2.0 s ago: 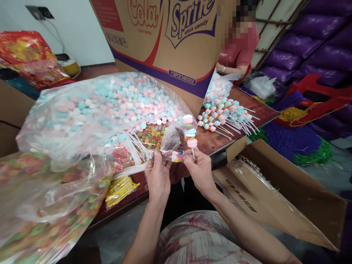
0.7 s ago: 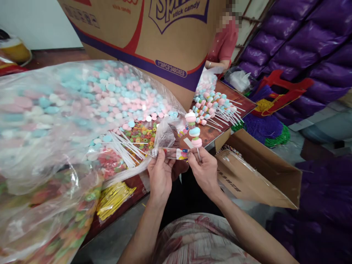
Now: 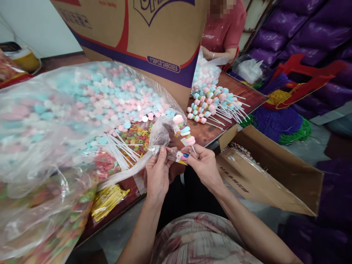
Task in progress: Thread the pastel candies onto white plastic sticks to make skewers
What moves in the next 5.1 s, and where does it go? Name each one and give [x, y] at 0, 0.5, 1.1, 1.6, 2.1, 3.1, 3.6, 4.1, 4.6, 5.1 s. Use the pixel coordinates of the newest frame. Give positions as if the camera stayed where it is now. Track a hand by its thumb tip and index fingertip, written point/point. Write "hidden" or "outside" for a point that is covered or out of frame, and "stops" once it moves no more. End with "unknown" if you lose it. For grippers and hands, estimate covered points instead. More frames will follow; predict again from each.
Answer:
pastel candy skewer: [186, 133] [192, 132] [191, 138] [202, 132] [196, 152] [188, 156] [185, 157] [183, 158] [182, 154] [177, 151]
clear printed candy wrapper: [169, 154] [175, 152] [177, 151] [170, 146] [164, 141] [168, 146] [167, 147] [170, 144] [172, 144] [167, 144]
left hand: [166, 146]/[169, 148] [173, 148]/[171, 148] [173, 147]/[172, 149] [163, 140]/[162, 143] [155, 137]/[157, 139] [165, 138]/[166, 138] [162, 140]/[169, 140] [172, 142]/[175, 144] [178, 144]/[185, 148] [170, 140]/[175, 144]
right hand: [180, 155]/[182, 154] [185, 157]/[190, 157] [189, 151]/[193, 157] [210, 142]/[201, 153] [208, 164]/[205, 172] [204, 165]/[200, 171] [200, 166]/[198, 173] [193, 169]/[193, 178] [191, 163]/[191, 172] [192, 161]/[185, 155]

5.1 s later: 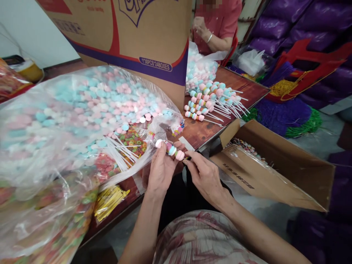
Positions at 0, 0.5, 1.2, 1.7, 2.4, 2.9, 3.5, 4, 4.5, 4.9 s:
pastel candy skewer: [173, 151] [172, 153] [171, 152] [170, 153] [171, 150] [174, 145] [173, 146] [169, 148] [172, 144] [172, 144]
clear printed candy wrapper: [162, 144] [163, 146] [162, 146] [163, 146] [163, 140] [167, 138] [164, 139] [162, 140] [166, 137] [166, 136]
left hand: [164, 140]/[170, 144] [162, 142]/[174, 146] [166, 142]/[176, 147] [174, 145]/[178, 149] [175, 144]/[181, 149] [168, 143]/[167, 145] [172, 148]/[167, 154] [169, 151]/[165, 156] [169, 150]/[167, 147] [169, 151]/[166, 145]
right hand: [187, 160]/[181, 154] [195, 164]/[175, 152] [188, 163]/[173, 150] [188, 167]/[171, 153] [182, 165]/[176, 164] [185, 162]/[181, 162] [185, 159]/[181, 160] [182, 160]/[178, 164] stops

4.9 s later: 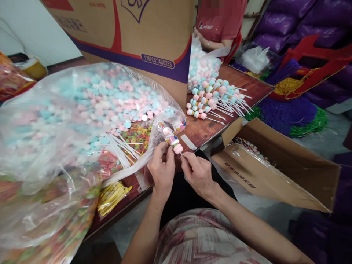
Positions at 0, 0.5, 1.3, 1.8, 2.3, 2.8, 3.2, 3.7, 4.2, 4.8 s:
pastel candy skewer: [174, 142] [174, 143] [168, 148] [169, 148] [168, 149] [169, 151] [170, 150] [172, 149] [173, 144] [173, 146]
clear printed candy wrapper: [168, 133] [168, 136] [162, 141] [164, 142] [163, 141] [163, 142] [164, 142] [166, 139] [166, 135] [166, 138]
left hand: [171, 149]/[168, 142] [174, 151]/[168, 145] [162, 131]/[167, 136] [164, 133]/[170, 138] [169, 134]/[172, 141] [165, 134]/[171, 139] [177, 139]/[177, 143] [182, 140]/[180, 143] [165, 133]/[171, 134] [174, 137]/[178, 141]
right hand: [184, 158]/[181, 159] [183, 158]/[180, 161] [181, 160]/[179, 148] [184, 166]/[171, 152] [182, 163]/[171, 148] [182, 165]/[173, 149] [181, 163]/[172, 148] [184, 164]/[178, 163] [185, 154]/[183, 160] [182, 154]/[183, 161]

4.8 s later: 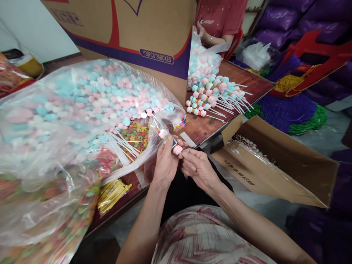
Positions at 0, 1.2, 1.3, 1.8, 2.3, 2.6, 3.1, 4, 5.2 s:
pastel candy skewer: [172, 144] [178, 136] [177, 136] [176, 139] [174, 139] [171, 141] [170, 142] stops
clear printed candy wrapper: [165, 136] [173, 129] [173, 130] [170, 134] [169, 133] [165, 134] [163, 135] stops
left hand: [173, 134]/[178, 138] [176, 142]/[175, 140] [175, 142]/[175, 141] [176, 148]/[177, 151] [176, 149]/[176, 151] [157, 128]/[165, 131] [175, 131]/[178, 138] [182, 136]/[179, 143] [168, 130]/[168, 134]
right hand: [181, 152]/[183, 159] [188, 147]/[186, 155] [188, 147]/[185, 155] [187, 147]/[185, 155] [184, 151]/[182, 156] [182, 152]/[180, 158] [178, 153]/[175, 157] [180, 152]/[171, 146] [179, 153]/[176, 149]

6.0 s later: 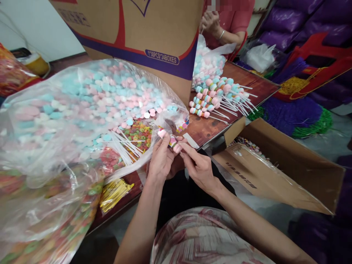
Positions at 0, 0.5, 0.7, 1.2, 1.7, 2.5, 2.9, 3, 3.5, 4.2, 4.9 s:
pastel candy skewer: [172, 143] [175, 139] [177, 138] [175, 136] [173, 135] [174, 137] [174, 140] [175, 139] [173, 136] [167, 145] [167, 149]
clear printed candy wrapper: [167, 138] [170, 134] [172, 133] [172, 131] [168, 130] [170, 132] [167, 137] [170, 134] [168, 130] [161, 140] [162, 141]
left hand: [172, 131]/[174, 138] [171, 133]/[177, 138] [179, 142]/[175, 142] [180, 140]/[176, 139] [172, 140]/[173, 142] [172, 144]/[173, 142] [176, 149]/[177, 148] [174, 149]/[175, 149] [164, 143]/[169, 145] [146, 127]/[160, 130] [151, 128]/[163, 134]
right hand: [184, 155]/[177, 145] [185, 150]/[183, 151] [186, 149]/[184, 150] [183, 154]/[178, 153] [183, 150]/[179, 150] [184, 149]/[183, 155] [184, 148]/[184, 154] [182, 150]/[181, 155] [184, 148]/[181, 153] [178, 157]/[177, 161] [178, 160]/[179, 166]

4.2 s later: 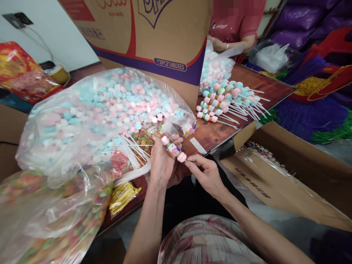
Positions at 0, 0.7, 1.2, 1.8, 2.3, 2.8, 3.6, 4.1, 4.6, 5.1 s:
pastel candy skewer: [175, 150] [175, 155] [172, 153] [173, 151] [176, 144] [178, 142] [176, 145] stops
clear printed candy wrapper: [169, 145] [170, 147] [166, 147] [168, 147] [171, 140] stops
left hand: [155, 132]/[169, 135] [160, 133]/[172, 139] [152, 133]/[162, 136] [162, 134]/[168, 140] [169, 142]/[172, 142] [176, 148]/[176, 147] [175, 155]/[178, 156] [174, 152]/[176, 153] [180, 154]/[182, 159] [175, 154]/[177, 154]
right hand: [186, 163]/[185, 167] [186, 166]/[187, 173] [185, 163]/[184, 168] [183, 158]/[184, 166] [187, 152]/[186, 159] [187, 156]/[185, 158] [186, 157]/[183, 159] [185, 157]/[177, 149] stops

